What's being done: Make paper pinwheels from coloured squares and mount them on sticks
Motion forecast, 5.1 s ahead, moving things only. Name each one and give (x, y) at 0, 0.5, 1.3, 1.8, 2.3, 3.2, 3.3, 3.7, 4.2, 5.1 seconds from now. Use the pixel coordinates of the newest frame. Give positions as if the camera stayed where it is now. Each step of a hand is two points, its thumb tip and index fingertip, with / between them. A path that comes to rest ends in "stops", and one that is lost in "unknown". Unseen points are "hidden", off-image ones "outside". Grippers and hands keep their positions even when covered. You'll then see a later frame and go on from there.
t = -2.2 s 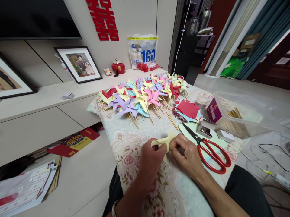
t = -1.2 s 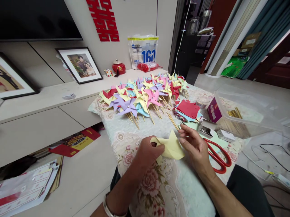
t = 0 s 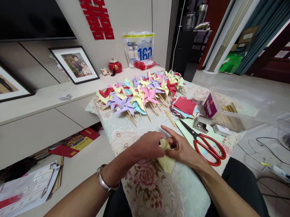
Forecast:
yellow paper pinwheel: (166, 154) (167, 142) (168, 142) (156, 134) (158, 136) (162, 138) (162, 138) (163, 139) (162, 137) (159, 125)
left hand: (160, 152)/(160, 147) (165, 143)/(163, 140) (174, 144)/(171, 137) (154, 135)/(158, 135) unknown
right hand: (166, 152)/(161, 126) (168, 141)/(171, 120) (167, 141)/(169, 123) (172, 144)/(168, 136) (167, 147)/(165, 149) (167, 144)/(170, 148) (167, 143)/(170, 148) (167, 144)/(170, 150) (169, 140)/(170, 143) (204, 127)/(203, 130)

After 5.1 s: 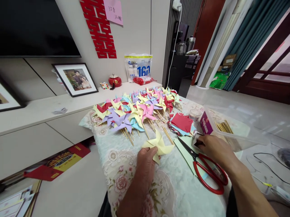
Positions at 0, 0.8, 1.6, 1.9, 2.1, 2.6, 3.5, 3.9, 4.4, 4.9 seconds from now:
metal thumbtack: hidden hidden (177, 150) (172, 153) (171, 154) hidden hidden hidden hidden hidden
left hand: (159, 147)/(158, 145) (159, 147)/(159, 146) (159, 147)/(159, 145) (159, 148)/(159, 146) (158, 147)/(158, 146) (160, 149)/(162, 149) (162, 149)/(163, 142) (162, 150)/(164, 143) (163, 150)/(164, 144) (163, 150)/(162, 146)
right hand: (202, 146)/(202, 149) (201, 143)/(203, 149) (177, 148)/(177, 154) (172, 150)/(171, 154) (171, 152)/(170, 155) (166, 151)/(164, 156) (163, 149)/(163, 152) stops

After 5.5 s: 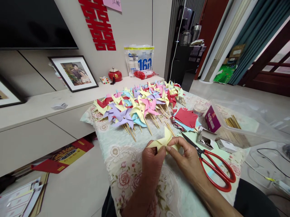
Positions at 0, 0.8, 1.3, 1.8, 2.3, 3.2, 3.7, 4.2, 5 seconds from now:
yellow paper pinwheel: (165, 143) (166, 144) (166, 144) (169, 144) (167, 144) (171, 150) (170, 150) (171, 150) (166, 146)
left hand: (167, 146)/(165, 142) (168, 147)/(164, 147) (168, 147)/(164, 149) (170, 147)/(166, 146) (169, 145)/(170, 139) (172, 149)/(172, 146) (173, 149)/(172, 147) (171, 149)/(171, 147) (164, 146)/(163, 141)
right hand: (168, 146)/(168, 148) (169, 145)/(170, 148) (169, 145)/(171, 147) (170, 143)/(175, 127) (172, 143)/(172, 131) (223, 103)/(223, 107) (211, 109)/(214, 107) unknown

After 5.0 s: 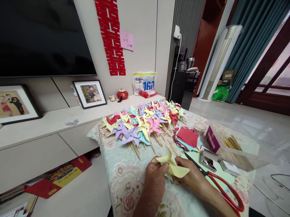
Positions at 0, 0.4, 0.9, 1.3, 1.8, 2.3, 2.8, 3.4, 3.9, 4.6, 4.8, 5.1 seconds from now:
yellow paper pinwheel: (171, 165) (173, 166) (176, 168) (179, 168) (175, 195) (176, 201) (186, 205) outside outside outside stops
wooden stick: hidden (169, 189) (169, 189) (168, 189) (172, 179) (168, 173) (165, 177) (182, 198) (184, 201) (183, 202) stops
left hand: (170, 164)/(168, 160) (175, 167)/(172, 165) (176, 170)/(172, 170) (170, 164)/(172, 169) (162, 162)/(171, 170) (166, 163)/(166, 160) (169, 181)/(166, 178) (188, 205)/(182, 204) (185, 204)/(182, 209) (184, 202)/(180, 210) (183, 204)/(179, 211) (181, 203)/(180, 213)
right hand: (170, 173)/(174, 174) (180, 172)/(174, 166) (175, 171)/(174, 172) (179, 170)/(180, 172) (177, 200)/(176, 198) (177, 210)/(176, 206) (187, 199)/(188, 205) (196, 207)/(192, 213) (194, 211)/(194, 216) (194, 212)/outside (193, 213)/outside (192, 212)/outside

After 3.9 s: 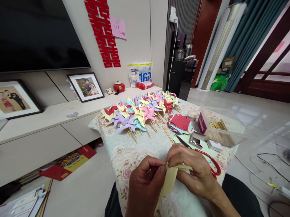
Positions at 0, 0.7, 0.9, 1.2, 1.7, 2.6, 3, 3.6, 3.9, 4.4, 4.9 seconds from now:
yellow paper pinwheel: (172, 175) (169, 175) (170, 174) (169, 175) (168, 175) (169, 179) (171, 180) (163, 161) (159, 162) (157, 161) (160, 161)
wooden stick: (166, 165) (165, 166) (165, 166) (165, 166) (161, 199) hidden hidden hidden hidden hidden hidden
left hand: (166, 165)/(165, 170) (165, 165)/(163, 171) (164, 165)/(162, 172) (163, 165)/(162, 172) (161, 168)/(162, 172) (160, 172)/(165, 176) (158, 174)/(166, 176) (164, 173)/(162, 169) (162, 164)/(159, 162) (159, 162)/(158, 159) (164, 162)/(162, 159)
right hand: (172, 168)/(170, 171) (171, 169)/(169, 173) (170, 170)/(168, 173) (170, 169)/(167, 174) (170, 169)/(167, 174) (171, 171)/(164, 168) (172, 168)/(166, 170) (163, 159)/(164, 162) (160, 163)/(156, 161) (164, 153)/(161, 155) (163, 159)/(161, 158)

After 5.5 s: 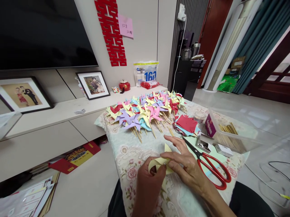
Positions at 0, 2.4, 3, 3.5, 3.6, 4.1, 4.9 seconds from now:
yellow paper pinwheel: (164, 162) (160, 159) (163, 159) (154, 147) (155, 146) (160, 147) (160, 150)
metal thumbtack: hidden hidden hidden (154, 147) (155, 146) (160, 147) hidden
left hand: (166, 165)/(164, 164) (162, 157)/(163, 157) (164, 159)/(165, 156) (156, 158)/(154, 150) (152, 152)/(154, 147) (158, 152)/(157, 148) (164, 150)/(163, 147)
right hand: (169, 161)/(160, 157) (168, 163)/(169, 163) (170, 163)/(170, 165) (169, 161)/(169, 159) (165, 162)/(166, 160) (169, 155)/(168, 158) (172, 159)/(171, 164)

